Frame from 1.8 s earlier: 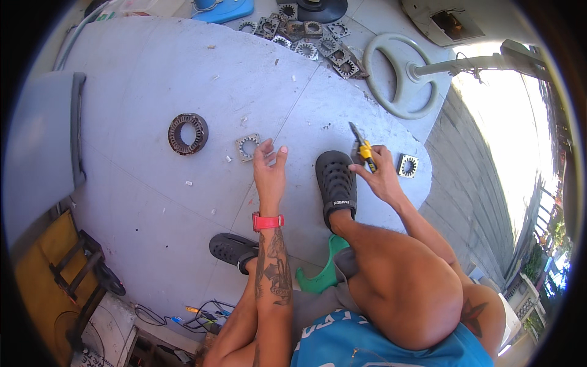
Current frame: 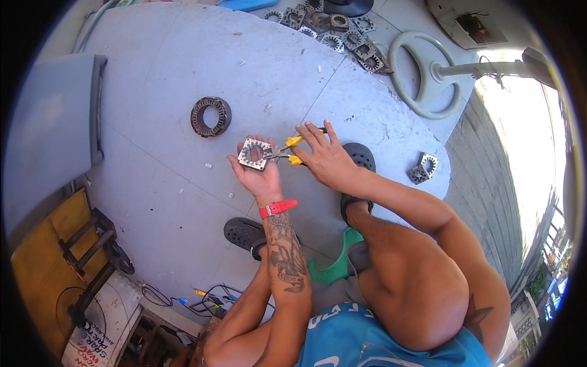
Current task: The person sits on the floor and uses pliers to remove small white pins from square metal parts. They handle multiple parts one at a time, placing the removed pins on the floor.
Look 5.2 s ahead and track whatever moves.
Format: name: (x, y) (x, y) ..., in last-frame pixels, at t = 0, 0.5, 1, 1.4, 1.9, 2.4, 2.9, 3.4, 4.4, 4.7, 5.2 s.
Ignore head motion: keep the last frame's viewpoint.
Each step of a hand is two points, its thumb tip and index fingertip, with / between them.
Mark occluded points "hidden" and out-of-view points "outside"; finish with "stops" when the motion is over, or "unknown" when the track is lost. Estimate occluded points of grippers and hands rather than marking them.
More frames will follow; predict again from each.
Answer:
yellow-handled pliers: (290, 151) (288, 150) (287, 151) (289, 145) (287, 165) (298, 152) (290, 152) (296, 148) (294, 143) (296, 135) (296, 137)
square metal stator core: (255, 154) (259, 152) (251, 158) (252, 160) (256, 162) (262, 143) (254, 156) (251, 154) (257, 147) stops
left hand: (226, 158)/(240, 144) (237, 154)/(246, 139) (229, 160)/(239, 144) (231, 161)/(238, 148) (236, 161)/(242, 149) (239, 140)/(253, 140) (223, 154)/(240, 139) (212, 159)/(238, 135) (225, 149)/(250, 131) (223, 155)/(245, 135) (228, 152)/(252, 136)
right hand: (308, 160)/(299, 145) (305, 158)/(301, 144) (298, 161)/(294, 145) (291, 165)/(294, 160) (294, 177)/(299, 165) (289, 152)/(294, 166) (313, 161)/(299, 145) (315, 161)/(307, 145) (307, 155)/(304, 140) (301, 154)/(301, 143) (301, 155)/(300, 142)

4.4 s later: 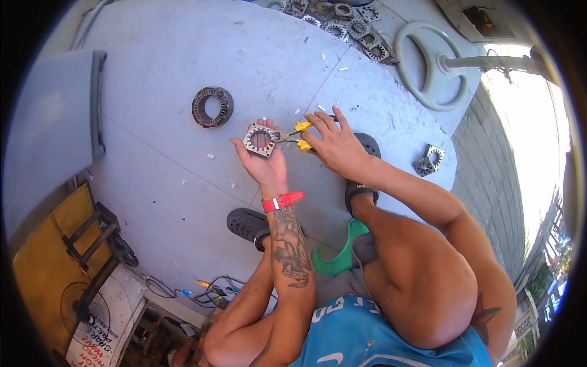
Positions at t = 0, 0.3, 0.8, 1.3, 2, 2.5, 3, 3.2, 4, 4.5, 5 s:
yellow-handled pliers: (298, 136) (301, 127) (300, 129) (299, 148) (291, 132) (291, 146) (293, 141) (297, 127) (295, 142) (297, 153) (293, 142)
square metal stator core: (260, 140) (256, 143) (260, 143) (256, 140) (250, 144) (255, 143) (259, 143) (257, 145) (253, 128) (255, 137) (252, 146)
left hand: (228, 143)/(253, 123) (225, 148)/(249, 128) (230, 145)/(256, 129) (248, 143)/(250, 133) (237, 144)/(240, 130) (241, 141)/(246, 127) (243, 141)/(250, 127) (241, 142)/(250, 129) (239, 128)/(244, 118) (227, 131)/(241, 125) (214, 154)/(240, 129)
right hand: (312, 148)/(308, 132) (306, 147)/(305, 135) (306, 148)/(305, 135) (293, 153)/(301, 160) (293, 149)/(294, 141) (297, 158)/(303, 155) (303, 156)/(305, 145) (296, 145)/(299, 139) (289, 144)/(290, 154) (292, 152)/(291, 161) (318, 152)/(303, 136)

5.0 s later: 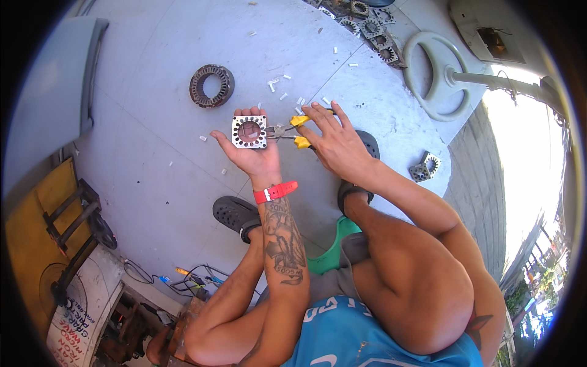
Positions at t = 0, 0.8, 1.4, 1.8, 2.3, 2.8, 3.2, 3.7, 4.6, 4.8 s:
yellow-handled pliers: (293, 132) (307, 125) (301, 142) (297, 125) (299, 120) (309, 113) (304, 110) (304, 105) (283, 107) (264, 121)
square metal stator core: (249, 131) (253, 130) (259, 133) (261, 129) (264, 130) (258, 120) (260, 123) (265, 131) (236, 139) (258, 139)
left hand: (208, 135)/(238, 112) (226, 123)/(244, 117) (235, 123)/(254, 117) (240, 122)/(255, 116) (244, 119)/(258, 120) (241, 106)/(253, 110) (245, 107)/(259, 112) (250, 114)/(269, 118) (212, 138)/(227, 125) (232, 135)/(237, 128)
right hand: (318, 145)/(305, 127) (300, 138)/(301, 136) (298, 147)/(305, 148) (318, 135)/(312, 123) (317, 126)/(309, 112) (298, 127)/(304, 129) (324, 119)/(312, 106) (305, 125)/(307, 118) (273, 117)/(273, 122) (262, 139)/(263, 128)

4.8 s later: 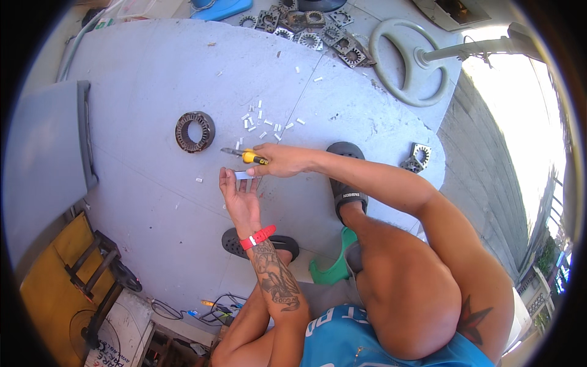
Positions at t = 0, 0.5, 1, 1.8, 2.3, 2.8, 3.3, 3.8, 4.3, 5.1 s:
yellow-handled pliers: (247, 156) (396, 137) (389, 173) (385, 177) stops
square metal stator core: (244, 174) (334, 164) (402, 159) stops
thick square metal stator core: hidden hidden hidden hidden hidden (274, 25) (312, 14) (394, 142) (386, 137) (386, 137)
dark square stator core: hidden hidden (316, 18) (316, 18) (316, 18) (316, 18) (316, 18) (316, 18) (318, 23) (306, 27)
left hand: (221, 174)/(227, 166) (225, 171)/(230, 165) (240, 162)/(242, 157) (229, 98)/(213, 71) (229, 97)/(210, 73) (229, 100)/(212, 74) (228, 98)/(209, 72) (225, 98)/(206, 73) (229, 99)/(210, 74) (229, 96)/(211, 72)
right hand: (248, 173)/(248, 161) (392, 152)/(397, 142) (381, 189)/(391, 175) (282, 23)/(279, 22) (276, 23)/(276, 23) (281, 29)/(284, 29) (322, 30)/(324, 23) (394, 148)/(397, 139) (309, 46)/(301, 27) (296, 34)/(301, 26)

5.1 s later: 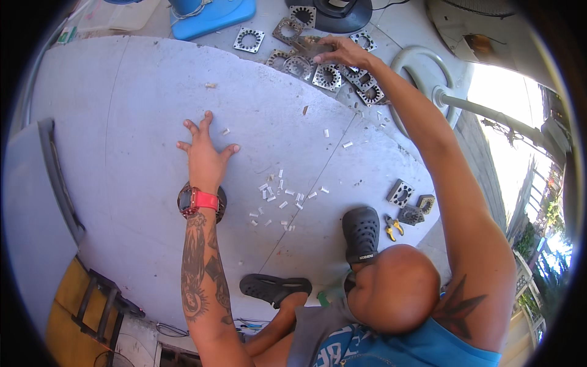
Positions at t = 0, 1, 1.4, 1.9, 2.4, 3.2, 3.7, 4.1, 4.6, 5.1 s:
rusty square stator core: (370, 93) (370, 93) (370, 93) (370, 93) (370, 93) (367, 88) (295, 157) (280, 166) stops
silver square stator core: (363, 41) (363, 41) (363, 41) (363, 41) (363, 41) (363, 41) (363, 41) (346, 39) (318, 60) (341, 82)
grey square stator core: (361, 60) (361, 60) (361, 60) (351, 60) (350, 137) (283, 220) stops
rusty square stator core: (314, 48) (253, 188) stops
dark square stator core: (323, 50) (273, 217) (273, 217) (273, 217) (273, 217) hidden hidden hidden hidden hidden
right hand: (312, 61)/(314, 46) (345, 83)/(347, 61) (352, 83)/(343, 61) (349, 78)/(345, 63) (348, 158)/(339, 139) (360, 105)/(369, 84) (347, 77)/(349, 61) (340, 54)/(346, 46) (324, 70)/(323, 63) (357, 95)/(352, 83)

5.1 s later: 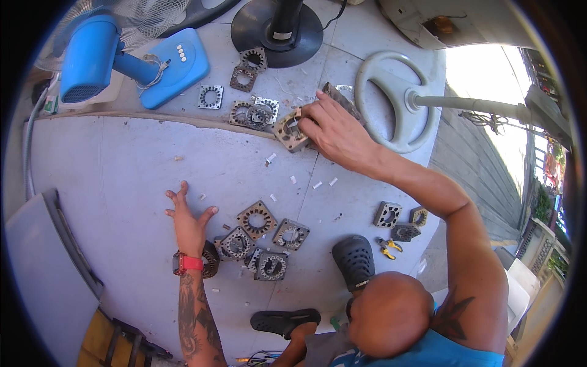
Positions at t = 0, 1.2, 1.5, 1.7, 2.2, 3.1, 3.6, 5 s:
silver square stator core: (263, 112) (258, 116) (262, 117) (267, 116) (304, 146) (222, 211) stops
grey square stator core: hidden (250, 98) (254, 98) (273, 102) (300, 123) (263, 174) (262, 170) hidden
rusty square stator core: (241, 114) (241, 114) (241, 114) (241, 114) (241, 114) (243, 114) (254, 108) hidden
brown square stator core: (243, 79) (243, 79) (243, 79) (243, 79) (243, 79) (235, 88) (243, 88) hidden
dark square stator core: (253, 60) (253, 60) (253, 60) (253, 60) (253, 60) (255, 85) hidden hidden
left hand: (214, 209)/(182, 184) (215, 209)/(184, 184) (215, 209)/(183, 184) (214, 208)/(182, 183) (215, 208)/(183, 182) (212, 210)/(187, 184) (214, 207)/(187, 181) (208, 192)/(189, 166)
right hand: (314, 136)/(306, 126) (263, 121)/(253, 89) (262, 123)/(261, 92) (270, 120)/(272, 101) (302, 145)/(295, 135) (246, 117)/(235, 96) (253, 97)/(243, 86) (251, 96)/(249, 98)

